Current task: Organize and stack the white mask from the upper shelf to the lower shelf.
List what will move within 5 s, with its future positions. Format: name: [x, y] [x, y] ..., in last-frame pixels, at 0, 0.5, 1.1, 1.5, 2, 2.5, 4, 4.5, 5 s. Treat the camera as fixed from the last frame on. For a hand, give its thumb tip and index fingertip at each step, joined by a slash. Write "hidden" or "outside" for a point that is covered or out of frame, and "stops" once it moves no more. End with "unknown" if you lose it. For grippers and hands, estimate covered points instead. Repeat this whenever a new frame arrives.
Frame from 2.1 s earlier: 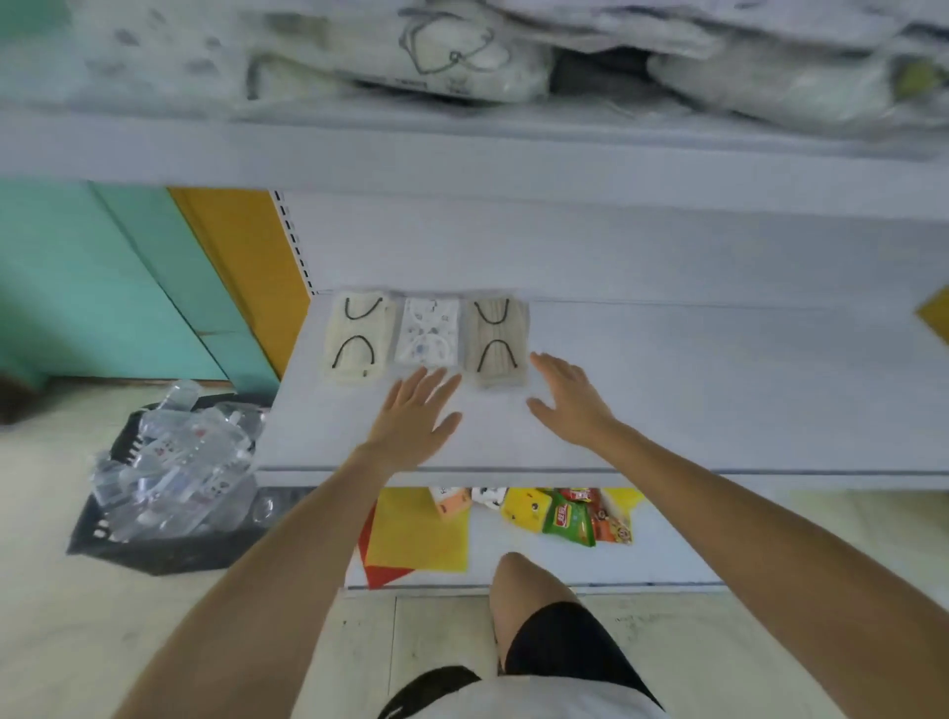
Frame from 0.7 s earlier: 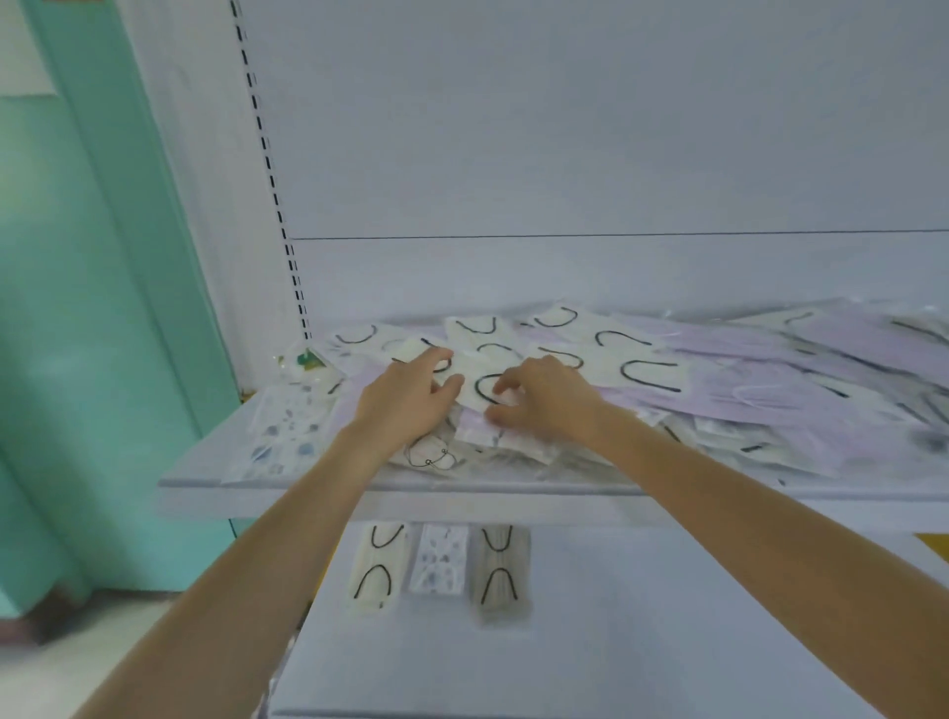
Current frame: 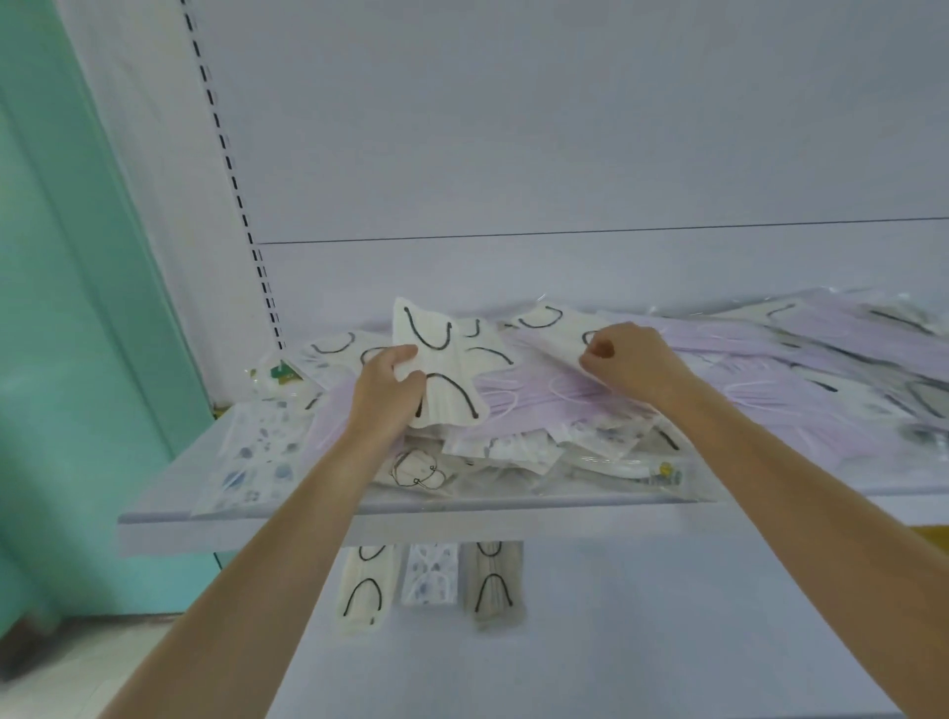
stack of white masks with black loops: [437, 365] [438, 374] [411, 354] [341, 352] [331, 344] [213, 368] [838, 359] outside outside
left hand: [422, 373]/[422, 346] [418, 384]/[422, 341] [422, 330]/[426, 349] [323, 370]/[317, 323] [342, 362]/[344, 361] [206, 392]/[187, 353] [775, 369]/[749, 310] outside/[914, 325] outside/[948, 305]
right hand: [589, 358]/[595, 373] [557, 344]/[568, 320] [439, 348]/[450, 371] [485, 377]/[481, 392] [355, 375]/[359, 387] [382, 337]/[393, 356] outside outside outside

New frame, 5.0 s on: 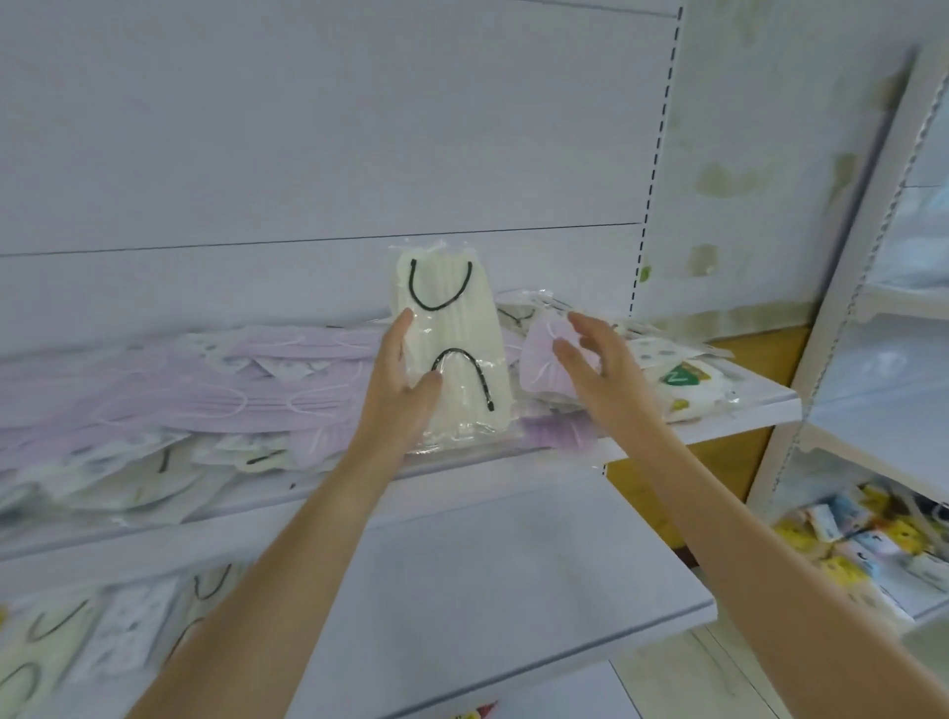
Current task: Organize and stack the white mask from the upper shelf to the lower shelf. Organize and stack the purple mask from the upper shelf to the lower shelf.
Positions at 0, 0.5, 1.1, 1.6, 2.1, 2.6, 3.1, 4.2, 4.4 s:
stack of white masks with black loops: [452, 345] [213, 615] outside [275, 623] [268, 600] stops
left hand: [434, 373]/[409, 306] [179, 691]/[171, 599] outside [208, 685]/[205, 663] [160, 691]/[168, 658] outside outside outside outside
right hand: [559, 339]/[567, 309] [255, 673]/[242, 603] outside [295, 647]/[314, 619] [265, 643]/[291, 603] outside [181, 444]/[194, 390] [120, 417]/[137, 392] [119, 368]/[134, 357]

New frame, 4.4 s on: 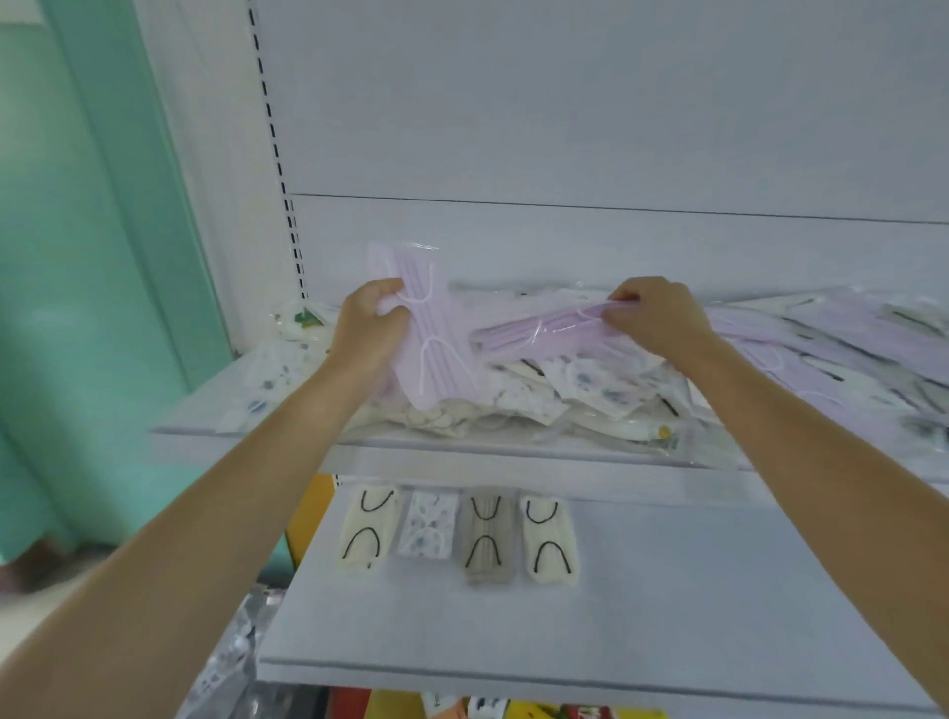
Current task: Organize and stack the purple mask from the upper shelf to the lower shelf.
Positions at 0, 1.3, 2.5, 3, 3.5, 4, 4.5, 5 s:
stack of purple masks: [423, 326] [374, 340] [301, 346] [275, 351] [340, 289] [500, 325] [524, 331] [561, 321]
left hand: [392, 305]/[399, 273] [346, 340]/[295, 264] [259, 340]/[265, 296] [248, 333]/[258, 302] [316, 301]/[321, 271] [476, 322]/[479, 281] [513, 264]/[524, 280] [570, 320]/[509, 250]
right hand: [613, 312]/[609, 304] [496, 349]/[497, 338] [393, 383]/[403, 369] [393, 358]/[406, 373] [369, 338]/[362, 315] [610, 357]/[615, 348] [569, 310]/[580, 320] [706, 351]/[720, 334]

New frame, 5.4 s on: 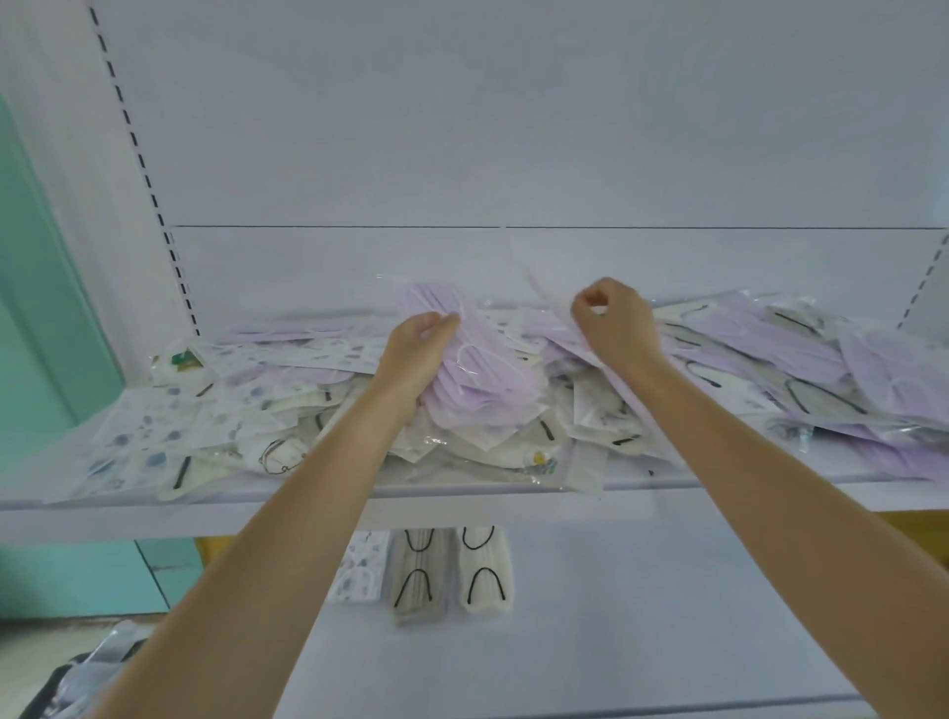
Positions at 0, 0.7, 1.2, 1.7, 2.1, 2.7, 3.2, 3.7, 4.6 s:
stack of purple masks: [472, 360] [530, 369] [533, 368] [400, 448] outside [558, 615] [545, 557] stops
left hand: [457, 315]/[458, 326] [503, 352]/[508, 313] [523, 326]/[529, 325] [391, 487]/[368, 408] outside [542, 632]/[534, 610] [479, 603]/[445, 594] [482, 601]/[452, 595] [488, 592]/[473, 577]
right hand: [581, 299]/[576, 303] [658, 388]/[658, 402] [551, 355]/[523, 337] [441, 460]/[463, 368] outside/[383, 693] [577, 636]/[583, 600] [562, 568]/[576, 546] [501, 595]/[509, 576] [518, 595]/[513, 578]

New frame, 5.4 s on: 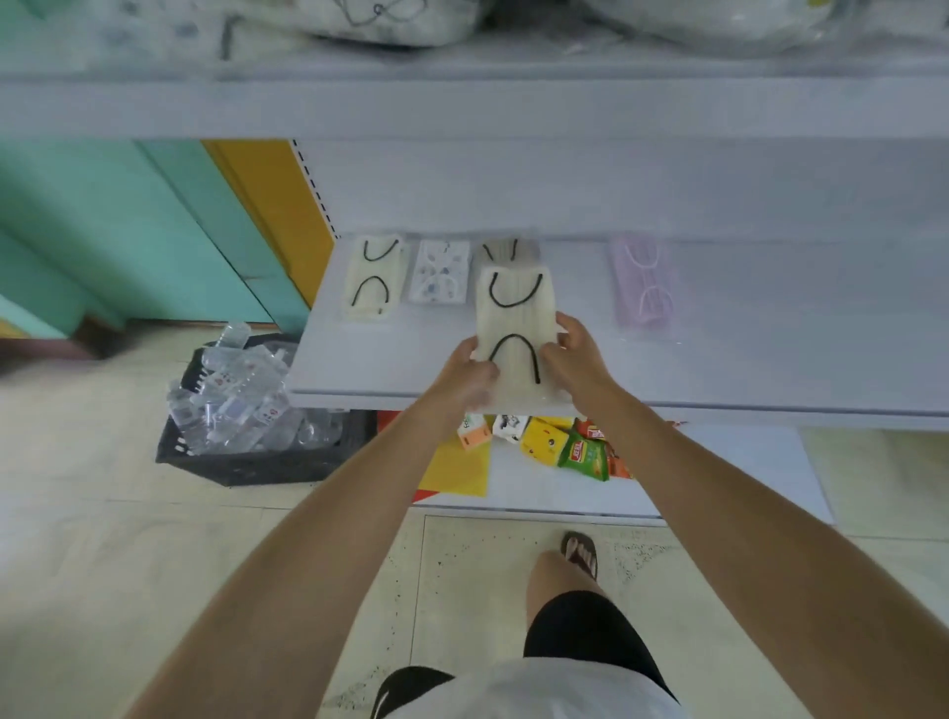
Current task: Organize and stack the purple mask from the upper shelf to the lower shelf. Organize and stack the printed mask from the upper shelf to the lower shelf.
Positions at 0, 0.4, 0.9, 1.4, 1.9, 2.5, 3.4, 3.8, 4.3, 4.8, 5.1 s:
stack of white masks with black loops: [515, 334] [415, 301] [356, 262] [360, 266] [368, 272] stops
stack of purple masks: [645, 282] [645, 282] [645, 282] [645, 282] [640, 282] [581, 276] [593, 275] stops
left hand: [495, 370]/[488, 342] [400, 342]/[377, 302] [339, 290]/[343, 261] [355, 281]/[354, 259] [369, 292]/[352, 270] [375, 296]/[348, 273] [466, 335]/[468, 289] outside outside outside outside
right hand: [544, 348]/[546, 312] [446, 340]/[451, 294] [384, 300]/[390, 274] [479, 274]/[486, 256] [633, 305]/[662, 282] [577, 305]/[600, 279] [522, 349]/[490, 296] outside outside outside outside

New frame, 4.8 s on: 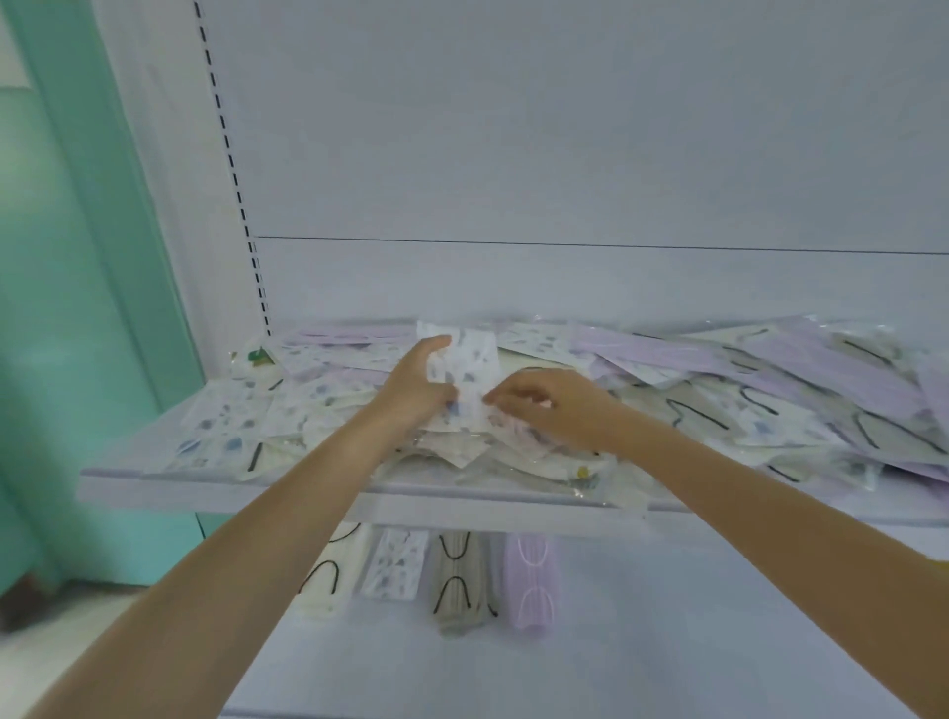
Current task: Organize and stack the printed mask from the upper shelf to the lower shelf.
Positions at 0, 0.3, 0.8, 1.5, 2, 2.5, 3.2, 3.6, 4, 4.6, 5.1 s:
bunch of blue-printed masks: [460, 377] [438, 358] [450, 349] [405, 361] [369, 356] [329, 332] [370, 375] [362, 363] [335, 373] [334, 372] [324, 370]
pale wrapped masks with black loops: hidden [532, 380] [532, 380] [492, 390] [521, 346] [541, 218] hidden hidden hidden hidden hidden
single blue-printed mask: hidden [437, 429] [437, 429] [437, 429] [437, 429] [437, 429] [437, 429] [437, 429] [437, 429] [420, 421] [364, 345]
left hand: [454, 389]/[453, 334] [427, 359]/[413, 321] [454, 324]/[435, 319] [363, 357]/[382, 323] [338, 348]/[339, 319] [299, 329]/[285, 298] [361, 354]/[344, 336] [345, 371]/[335, 325] [305, 379]/[300, 345] [300, 383]/[286, 326] [274, 325]/[303, 334]
right hand: [494, 402]/[481, 404] [554, 381]/[569, 383] [521, 338]/[539, 346] [509, 406]/[506, 406] [532, 312]/[532, 319] [618, 177]/[603, 164] [504, 350]/[518, 374] [405, 351]/[397, 334] [455, 342]/[458, 351] [393, 455]/[408, 415] [366, 316]/[360, 337]

